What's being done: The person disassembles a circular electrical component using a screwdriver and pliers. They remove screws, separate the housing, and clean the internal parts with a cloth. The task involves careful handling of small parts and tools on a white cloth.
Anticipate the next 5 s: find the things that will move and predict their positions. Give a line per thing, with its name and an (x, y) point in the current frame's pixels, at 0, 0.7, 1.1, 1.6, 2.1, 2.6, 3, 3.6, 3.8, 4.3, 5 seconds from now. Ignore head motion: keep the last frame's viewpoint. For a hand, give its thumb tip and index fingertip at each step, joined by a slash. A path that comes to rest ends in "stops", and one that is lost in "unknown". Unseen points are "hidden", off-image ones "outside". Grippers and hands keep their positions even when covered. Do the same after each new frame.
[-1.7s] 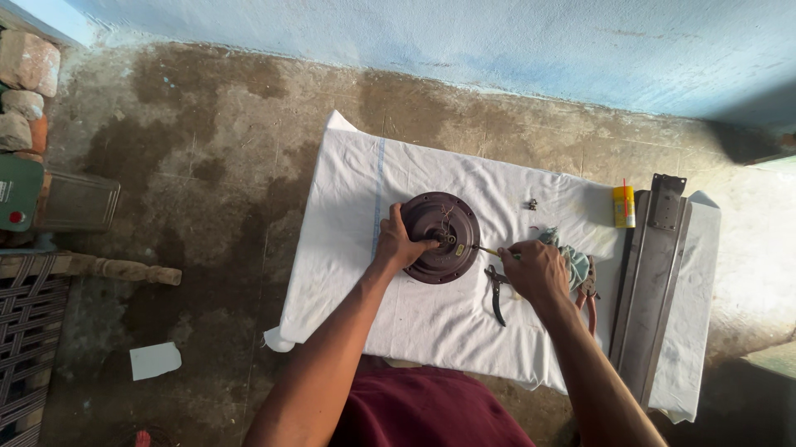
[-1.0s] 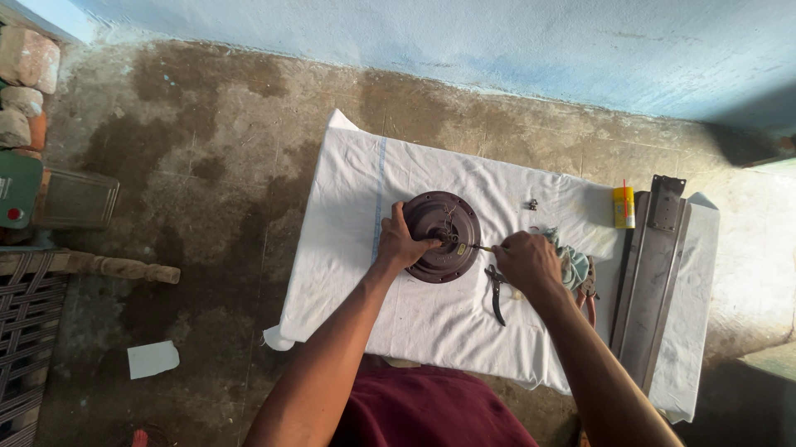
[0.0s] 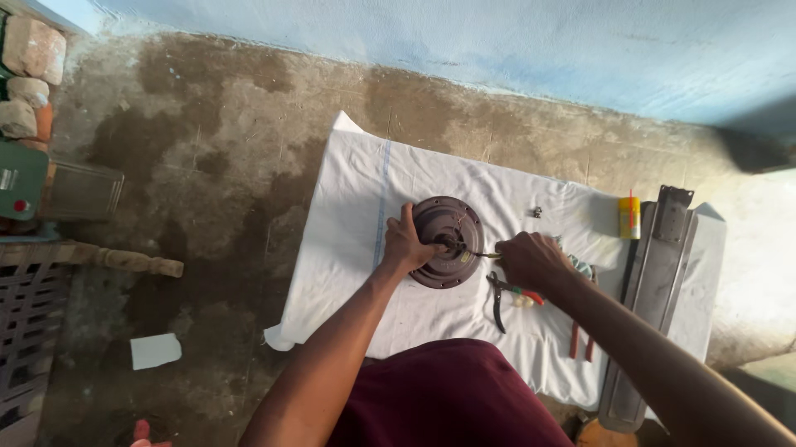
right hand: (497, 258)/(513, 259) (508, 255)/(513, 259) (506, 254)/(510, 253) (505, 250)/(506, 250) (503, 257)/(510, 244) (498, 246)/(511, 254) (499, 259)/(501, 243) (499, 259)/(506, 249) (501, 249)/(520, 262) (501, 254)/(510, 239) (503, 252)/(521, 248)

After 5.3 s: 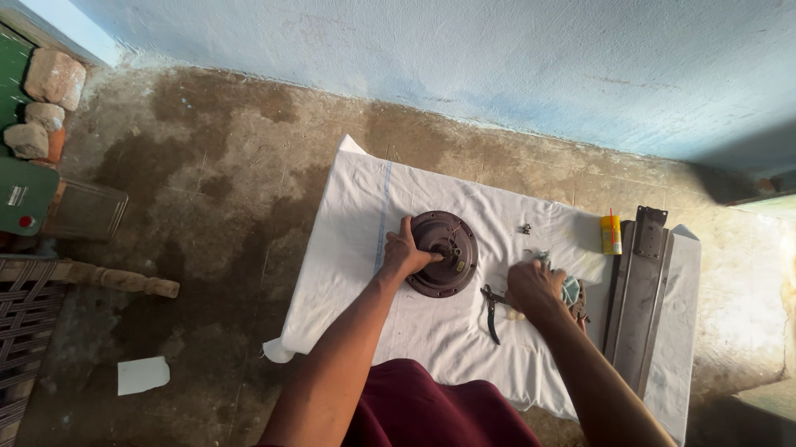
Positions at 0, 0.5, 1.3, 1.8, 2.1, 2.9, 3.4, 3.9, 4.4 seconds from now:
green and yellow screwdriver: (486, 264) (477, 261) (481, 261) (485, 259) (485, 259) (485, 259) (482, 261) (480, 263) (535, 227)
right hand: (521, 289)/(519, 290) (472, 265)/(480, 267) (472, 267)/(478, 261) (473, 270)/(482, 260) (473, 269)/(480, 259) (474, 269)/(484, 266) (472, 272)/(481, 262) (474, 269)/(479, 265) (523, 237)/(534, 230)

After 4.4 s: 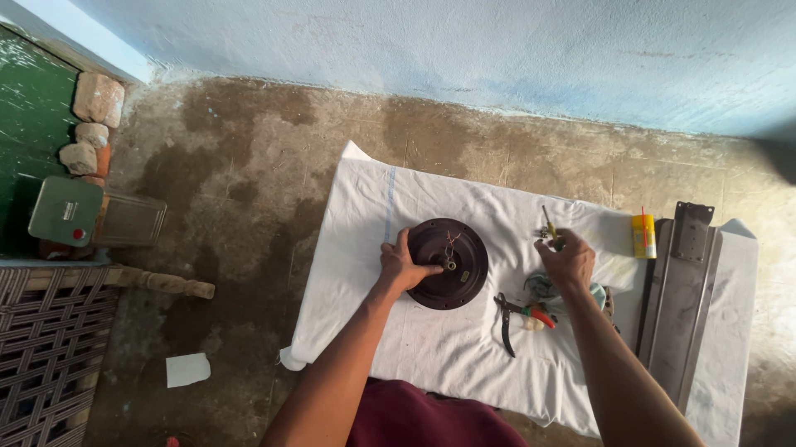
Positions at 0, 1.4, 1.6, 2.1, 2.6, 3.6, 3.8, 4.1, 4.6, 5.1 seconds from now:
dark brown motor cover with shaft and stator: (446, 263) (438, 261) (435, 261) (433, 263) (428, 274) (443, 274) stops
round motor housing half with pink ring: hidden hidden hidden (440, 235) (428, 258) (450, 254) (447, 251) (455, 261) stops
green and yellow screwdriver: (551, 232) (489, 261) (493, 262) (483, 271) (476, 283) (481, 253) (472, 257) (480, 239) (485, 279) (479, 274)
left hand: (441, 273)/(407, 227) (450, 296)/(406, 219) (451, 298)/(398, 224) (424, 296)/(387, 231) (444, 277)/(388, 230) (472, 283)/(418, 224) (472, 283)/(418, 223) (474, 283)/(417, 223) (476, 282)/(417, 224) (474, 276)/(418, 224)
right hand: (538, 244)/(550, 236) (464, 272)/(469, 275) (464, 272)/(475, 263) (465, 275)/(477, 256) (450, 303)/(464, 273) (477, 257)/(471, 250) (464, 260)/(463, 252) (482, 250)/(484, 235) (482, 283)/(480, 277) (493, 290)/(480, 269)

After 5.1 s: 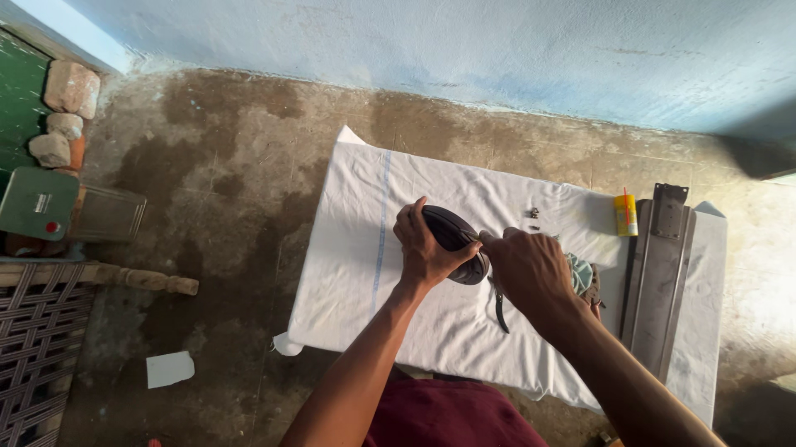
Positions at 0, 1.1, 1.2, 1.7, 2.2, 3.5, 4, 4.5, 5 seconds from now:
round motor housing half with pink ring: (459, 230) (455, 232) (457, 230) (454, 224) (469, 236) (467, 231) (462, 229) (465, 227) (470, 210)
green and yellow screwdriver: (485, 241) (487, 239) (498, 230) (502, 265) (504, 273) (498, 264) (491, 266) (531, 270) (517, 236)
left hand: (478, 248)/(421, 200) (477, 251)/(421, 197) (475, 246)/(419, 195) (470, 237)/(413, 194) (480, 253)/(431, 195) (484, 248)/(436, 191) (477, 239)/(427, 186) (478, 242)/(430, 187) (449, 226)/(421, 201)
right hand: (499, 256)/(486, 237) (488, 241)/(488, 237) (506, 243)/(502, 227) (510, 278)/(505, 268) (506, 274)/(503, 278) (503, 277)/(516, 281) (493, 264)/(482, 271) (530, 279)/(545, 298) (485, 255)/(502, 249)

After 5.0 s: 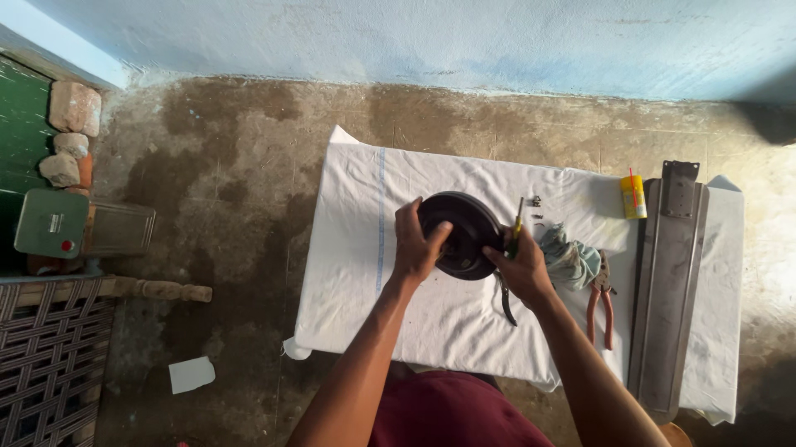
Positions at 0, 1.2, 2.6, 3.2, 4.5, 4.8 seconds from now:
dark brown motor cover with shaft and stator: (459, 237) (478, 239) (456, 243) (466, 228) (469, 236) (475, 235)
round motor housing half with pink ring: (466, 205) hidden (422, 232) (453, 222) (456, 239) (461, 237)
green and yellow screwdriver: (516, 228) (548, 220) (509, 231) (485, 255) (494, 262) (494, 262)
red-handled pliers: (602, 298) (602, 298) (602, 298) (602, 298) (602, 298) (608, 282)
left hand: (445, 223)/(416, 198) (441, 227)/(431, 223) (451, 256)/(418, 217) (474, 244)/(452, 193) (480, 265)/(455, 199) (484, 263)/(451, 192)
right hand: (485, 250)/(502, 243) (518, 241)/(532, 242) (491, 245)/(491, 244) (476, 246)/(467, 240) (567, 294)/(614, 281) (573, 311)/(602, 304)

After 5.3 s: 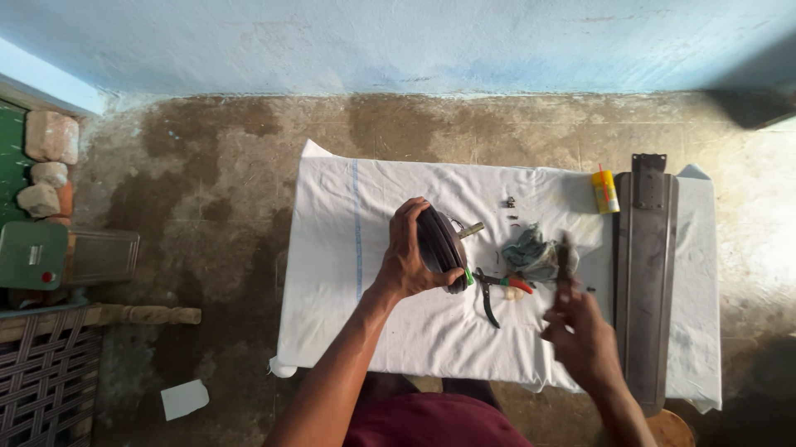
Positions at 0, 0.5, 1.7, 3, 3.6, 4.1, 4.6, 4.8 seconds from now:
dark brown motor cover with shaft and stator: (448, 247) (460, 238) (484, 223) (470, 219) stops
round motor housing half with pink ring: (434, 251) (437, 248) (392, 261) (394, 250) stops
red-handled pliers: (566, 276) (481, 258) (534, 221) (519, 211) (542, 237) (529, 303) (526, 303) (525, 318)
left hand: (462, 275)/(425, 204) (464, 276)/(422, 203) (345, 243)/(359, 238) (354, 237)/(357, 237) (366, 243)/(344, 231) (374, 253)/(343, 234) (367, 256)/(345, 231) (367, 254)/(346, 233)
right hand: (554, 314)/(563, 303) (486, 275)/(499, 283) (512, 245)/(519, 240) (500, 243)/(507, 238) (531, 255)/(537, 264) (524, 327)/(538, 316) (524, 311)/(538, 303) (515, 268)/(528, 262)

